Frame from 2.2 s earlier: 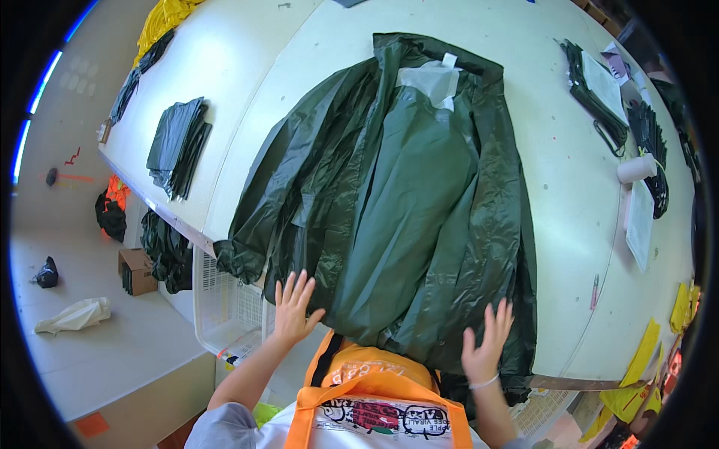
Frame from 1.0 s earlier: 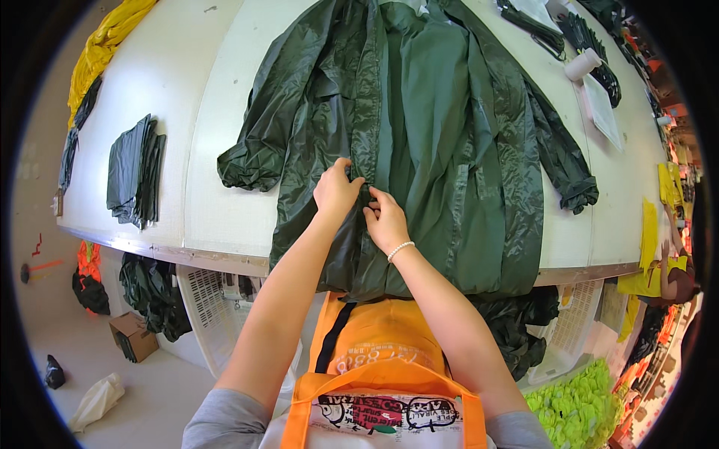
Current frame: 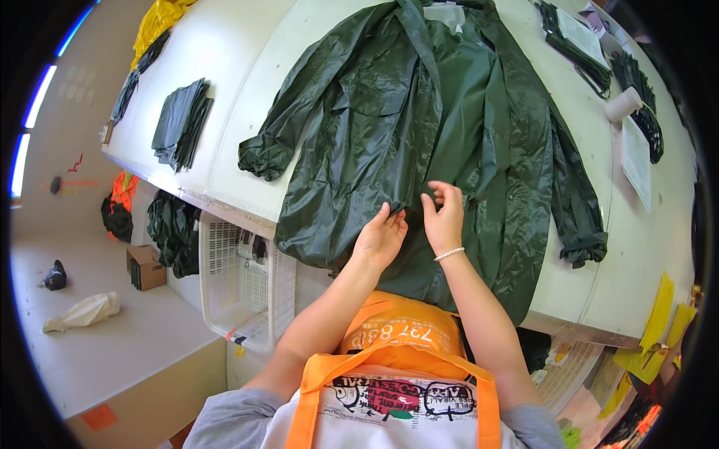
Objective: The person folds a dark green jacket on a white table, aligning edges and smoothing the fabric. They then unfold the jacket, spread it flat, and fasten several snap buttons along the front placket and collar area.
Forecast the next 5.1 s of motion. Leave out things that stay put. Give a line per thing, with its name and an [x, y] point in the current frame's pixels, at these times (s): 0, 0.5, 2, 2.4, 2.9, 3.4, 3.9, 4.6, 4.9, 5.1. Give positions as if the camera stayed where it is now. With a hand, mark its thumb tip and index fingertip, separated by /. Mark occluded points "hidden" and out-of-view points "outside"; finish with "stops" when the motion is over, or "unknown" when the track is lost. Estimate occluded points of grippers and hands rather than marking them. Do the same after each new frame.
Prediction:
dark green jacket: [427, 152] [444, 141] [429, 143] [431, 143] [430, 147] [429, 152] [426, 150] [413, 166] [401, 178] [400, 170]
left hand: [383, 202]/[393, 205] [399, 196]/[407, 200] [434, 212]/[435, 215] [432, 213]/[432, 217] [424, 215]/[426, 217] [423, 222]/[425, 225] [418, 236]/[410, 242] [393, 304]/[387, 312] [393, 317]/[378, 325] [391, 278]/[375, 284]
right hand: [427, 193]/[433, 183] [408, 191]/[411, 193] [439, 229]/[448, 225] [425, 232]/[429, 239] [439, 233]/[438, 237] [435, 234]/[434, 237] [430, 236]/[429, 239] [433, 158]/[431, 157] [425, 188]/[423, 187] [421, 195]/[420, 195]

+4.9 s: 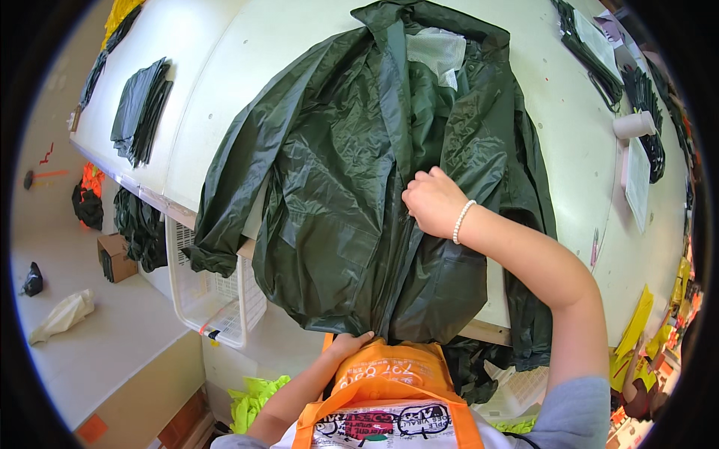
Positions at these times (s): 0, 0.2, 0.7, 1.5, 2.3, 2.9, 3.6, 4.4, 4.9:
dark green jacket: [391, 191] [393, 188] [408, 177] [412, 167] [414, 156] [401, 170] [416, 171] [419, 141] [412, 132]
left hand: [374, 337]/[358, 340] [376, 311]/[358, 314] [393, 137]/[381, 124] [448, 102]/[450, 73] [441, 62]/[445, 51] [422, 200]/[439, 178] [430, 138]/[441, 129] [448, 67]/[417, 66] [442, 59]/[436, 67]
right hand: [421, 212]/[419, 209] [415, 219]/[414, 219] [471, 142]/[487, 109] [423, 208]/[427, 205] [420, 236]/[421, 235] [410, 242]/[419, 242] [452, 167]/[452, 165] [461, 75]/[465, 68] [451, 68]/[452, 62]

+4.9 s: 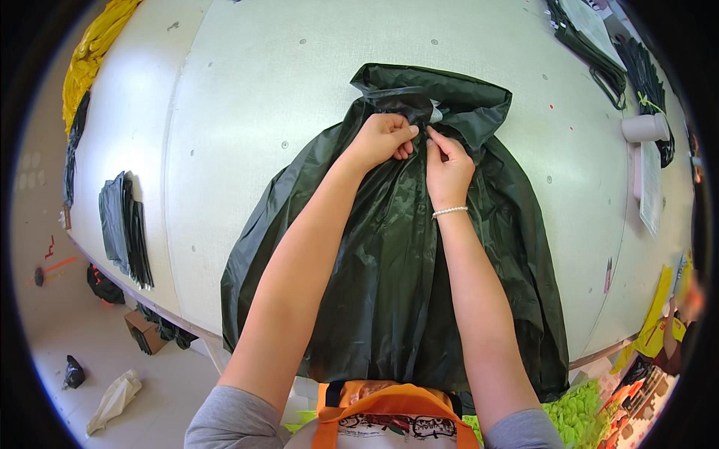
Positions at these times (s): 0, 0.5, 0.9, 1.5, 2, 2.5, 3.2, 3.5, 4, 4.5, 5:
dark green jacket: [399, 241] [397, 242] [409, 273] [411, 292] [400, 300] [431, 254] [441, 281] [442, 279] [434, 304] [444, 301] [452, 330]
left hand: [417, 128]/[411, 140] [419, 129]/[412, 141] [417, 224]/[392, 233] [415, 244]/[411, 254] [298, 314]/[267, 289] [320, 259]/[288, 229] [446, 273]/[436, 285] [442, 272]/[440, 272] [288, 333]/[282, 333] [274, 328]/[282, 330] [301, 347]/[280, 332]
right hand: [430, 139]/[430, 130] [423, 145]/[423, 134] [420, 251]/[428, 240] [413, 259]/[418, 257] [486, 322]/[505, 300] [560, 210]/[574, 194] [446, 287]/[449, 280] [442, 280]/[444, 280] [511, 355]/[507, 349] [513, 346]/[506, 340] [516, 358]/[537, 344]

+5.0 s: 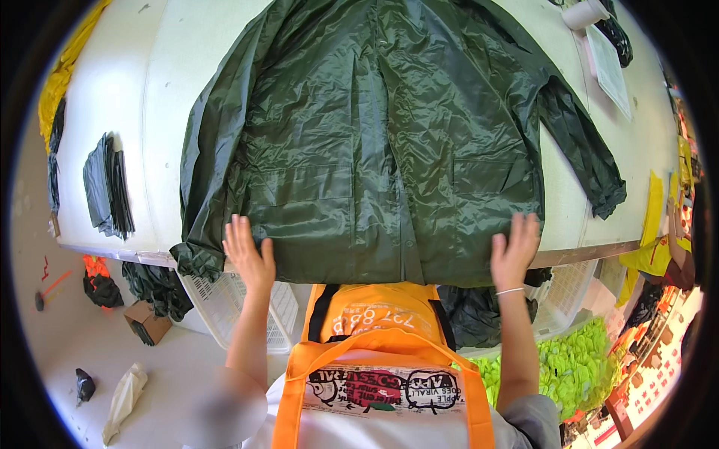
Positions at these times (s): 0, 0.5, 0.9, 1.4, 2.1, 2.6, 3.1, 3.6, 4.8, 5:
dark green jacket: [382, 123] [382, 123] [379, 119] [381, 130] [389, 144] [386, 142] [384, 123] [414, 98] [359, 117] [359, 117]
small pink thread snips: hidden hidden hidden hidden hidden hidden hidden hidden [534, 112] [357, 185]
left hand: [263, 236]/[239, 218] [301, 181]/[280, 165] [389, 178]/[374, 188] [391, 170]/[383, 181] [399, 267]/[386, 274] [398, 266]/[393, 278] [397, 258]/[383, 262] [369, 231]/[372, 194] [352, 248]/[348, 209] [263, 197]/[260, 169]
right hand: [502, 231]/[523, 211] [458, 177]/[467, 164] [401, 192]/[402, 184] [391, 189]/[398, 188] [407, 278]/[411, 273] [404, 275]/[404, 269] [387, 280]/[394, 273] [588, 108]/[591, 97] [534, 117]/[534, 108] [377, 176]/[364, 159]

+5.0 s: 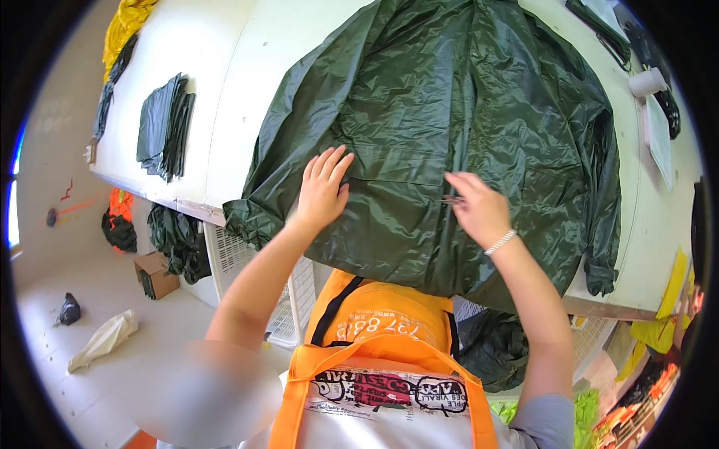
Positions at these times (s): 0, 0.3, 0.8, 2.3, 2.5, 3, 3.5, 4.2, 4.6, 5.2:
dark green jacket: [449, 135] [447, 131] [455, 125] [448, 144] [450, 146] [454, 144] [441, 135] [429, 127] stops
small pink thread snips: [454, 201] [436, 159] [475, 117] [462, 188] [461, 191] [443, 179] [446, 180] [390, 125] [380, 155] [378, 149]
left hand: [346, 187]/[353, 159] [346, 145]/[344, 144] [350, 133]/[346, 134] [437, 175]/[437, 169] [439, 178]/[438, 171] [438, 163]/[436, 159] [411, 175]/[408, 170] [345, 153]/[350, 149] stops
right hand: [464, 199]/[457, 179] [435, 164]/[437, 152] [463, 116]/[466, 128] [460, 189]/[467, 190] [460, 195]/[464, 196] [440, 184]/[449, 184] [430, 180]/[441, 176] [375, 126]/[371, 135] [368, 160]/[376, 152] [367, 150]/[379, 146]

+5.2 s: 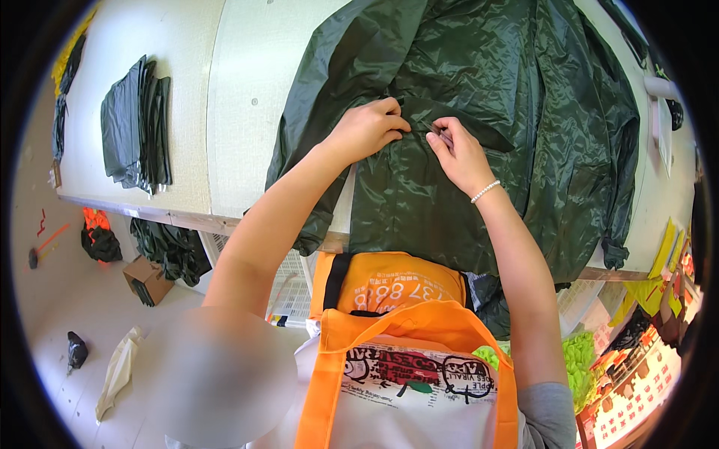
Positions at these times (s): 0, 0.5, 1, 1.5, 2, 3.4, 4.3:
dark green jacket: [500, 118] [502, 119] [503, 121] [503, 123] [502, 117] [502, 137] [522, 236]
small pink thread snips: [440, 135] [432, 137] [412, 134] [405, 132] [429, 151] [465, 189] [473, 268]
left hand: [398, 137]/[405, 129] [393, 128]/[394, 124] [391, 124]/[392, 122] [391, 124]/[390, 121] [371, 198]/[368, 195] [276, 230]/[259, 219] [398, 292]/[379, 263]
right hand: [430, 136]/[438, 130] [427, 143]/[434, 134] [414, 143]/[420, 132] [408, 141]/[415, 134] [430, 159]/[437, 142] [451, 182]/[452, 184] [431, 272]/[433, 262]

